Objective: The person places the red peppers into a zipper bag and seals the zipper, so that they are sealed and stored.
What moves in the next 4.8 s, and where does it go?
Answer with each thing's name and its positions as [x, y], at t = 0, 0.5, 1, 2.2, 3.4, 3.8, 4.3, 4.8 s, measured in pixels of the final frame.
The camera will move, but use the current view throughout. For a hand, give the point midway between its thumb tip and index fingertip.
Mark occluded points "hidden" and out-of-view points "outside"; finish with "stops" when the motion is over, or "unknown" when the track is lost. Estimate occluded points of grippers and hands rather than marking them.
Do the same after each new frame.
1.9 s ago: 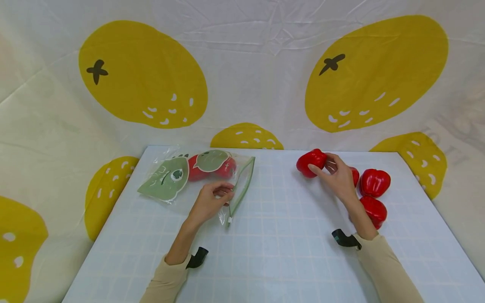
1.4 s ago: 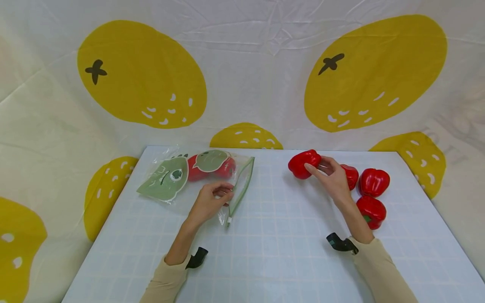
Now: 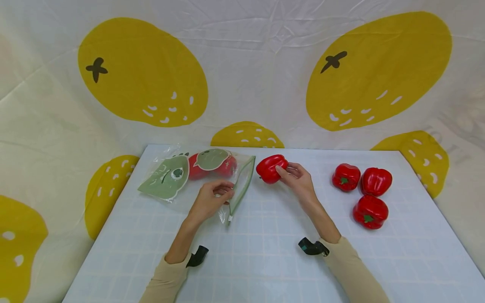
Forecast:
red bell pepper: [272, 168] [259, 171] [251, 174] [238, 174] [227, 172] [222, 171] stops
red bell pepper: [224, 165] [224, 165] [224, 165] [219, 163] hidden [206, 158] stops
right hand: [283, 166] [268, 169] [259, 172] [247, 173] [237, 172] [234, 173] [234, 174] [244, 177]

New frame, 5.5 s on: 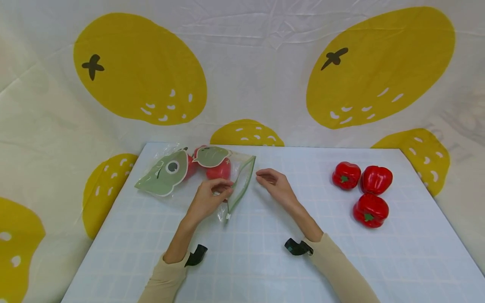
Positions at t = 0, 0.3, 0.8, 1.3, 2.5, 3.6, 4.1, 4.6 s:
red bell pepper: [346, 176] [346, 176] [346, 176] [346, 176] [346, 176] [342, 174] [337, 172] [327, 169]
right hand: [256, 177] [267, 174] [286, 168] [311, 161] [355, 160] [349, 169] [345, 170] [335, 167]

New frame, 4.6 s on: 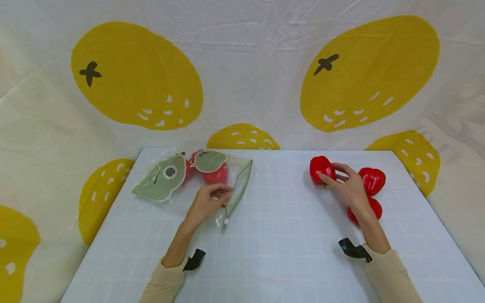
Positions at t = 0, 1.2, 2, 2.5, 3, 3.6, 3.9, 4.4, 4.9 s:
red bell pepper: [322, 171] [290, 176] [264, 178] [251, 180] [242, 180] [239, 179] [238, 178] [233, 176] [228, 175]
right hand: [330, 169] [294, 177] [266, 179] [252, 182] [242, 179] [242, 179] [243, 180] [241, 178] [236, 177]

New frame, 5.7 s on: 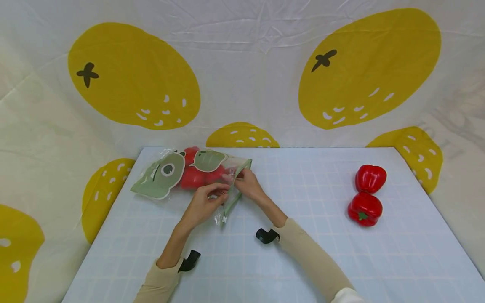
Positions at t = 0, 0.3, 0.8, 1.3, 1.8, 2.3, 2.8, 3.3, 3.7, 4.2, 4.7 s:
right hand: [225, 174] [223, 174] [233, 176] [243, 178] [257, 179] [273, 179] [290, 180] [311, 180] [326, 182] [344, 190] [355, 203]

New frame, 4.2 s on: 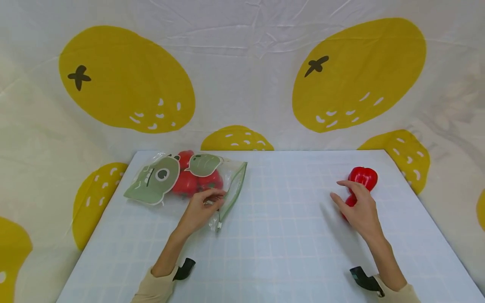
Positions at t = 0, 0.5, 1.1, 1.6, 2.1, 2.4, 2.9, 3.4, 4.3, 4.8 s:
red bell pepper: [353, 208] [353, 208] [357, 212] [358, 210] [359, 210] [356, 209] [344, 204] [338, 202] [330, 202] [322, 195]
right hand: [337, 192] [348, 205] [353, 207] [361, 204] [365, 206] [362, 205] [353, 201] [347, 200] [337, 201] [332, 194]

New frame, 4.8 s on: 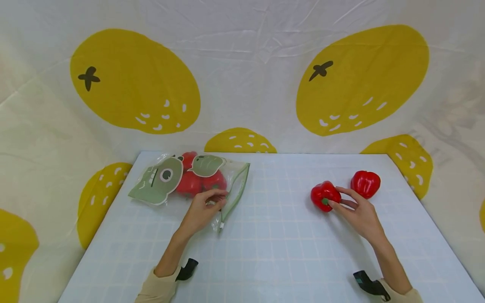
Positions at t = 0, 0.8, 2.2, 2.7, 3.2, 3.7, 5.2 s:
red bell pepper: [214, 183] [214, 183] [214, 183] [214, 183] [214, 183] [214, 183] [201, 181]
red bell pepper: [326, 196] [308, 188] [269, 178] [254, 179] [244, 181] [238, 179] [222, 178]
right hand: [335, 197] [317, 188] [276, 178] [261, 179] [249, 180] [242, 179] [233, 178]

